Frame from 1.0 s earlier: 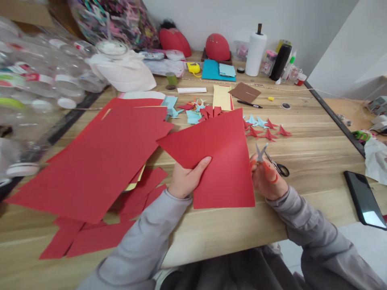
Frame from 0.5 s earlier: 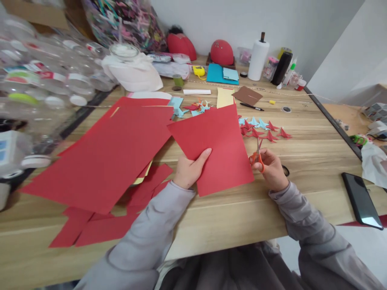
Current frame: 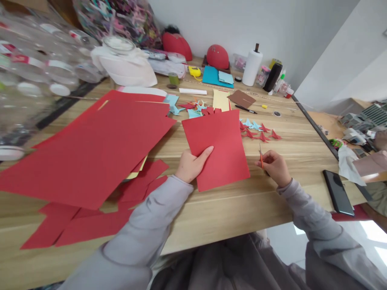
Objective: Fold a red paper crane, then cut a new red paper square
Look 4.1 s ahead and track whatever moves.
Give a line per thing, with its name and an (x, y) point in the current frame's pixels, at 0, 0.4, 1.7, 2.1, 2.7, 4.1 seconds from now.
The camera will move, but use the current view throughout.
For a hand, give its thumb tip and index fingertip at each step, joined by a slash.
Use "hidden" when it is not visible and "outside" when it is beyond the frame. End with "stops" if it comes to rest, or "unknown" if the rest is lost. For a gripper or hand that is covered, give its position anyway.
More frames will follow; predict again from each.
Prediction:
red paper sheet: (218, 147) (213, 142) (230, 169) (228, 166) (222, 153) (203, 137)
orange-handled scissors: (261, 159) (252, 156) hidden hidden hidden (244, 159)
left hand: (212, 148)/(209, 145) (207, 144)/(204, 140) (229, 158)/(230, 155) (228, 158)/(231, 160) (217, 147)/(217, 145) (198, 143)/(188, 133)
right hand: (253, 164)/(262, 161) (244, 161)/(251, 160) unknown

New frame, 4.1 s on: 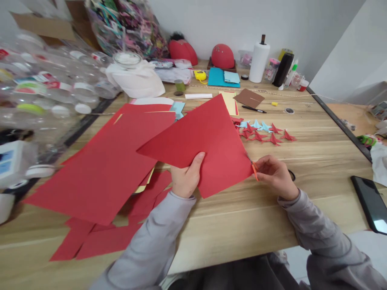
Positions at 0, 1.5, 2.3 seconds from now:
red paper sheet: (207, 145) (219, 153) (219, 154)
left hand: (202, 153)/(192, 142) (212, 157)/(207, 148) (212, 157)/(208, 148)

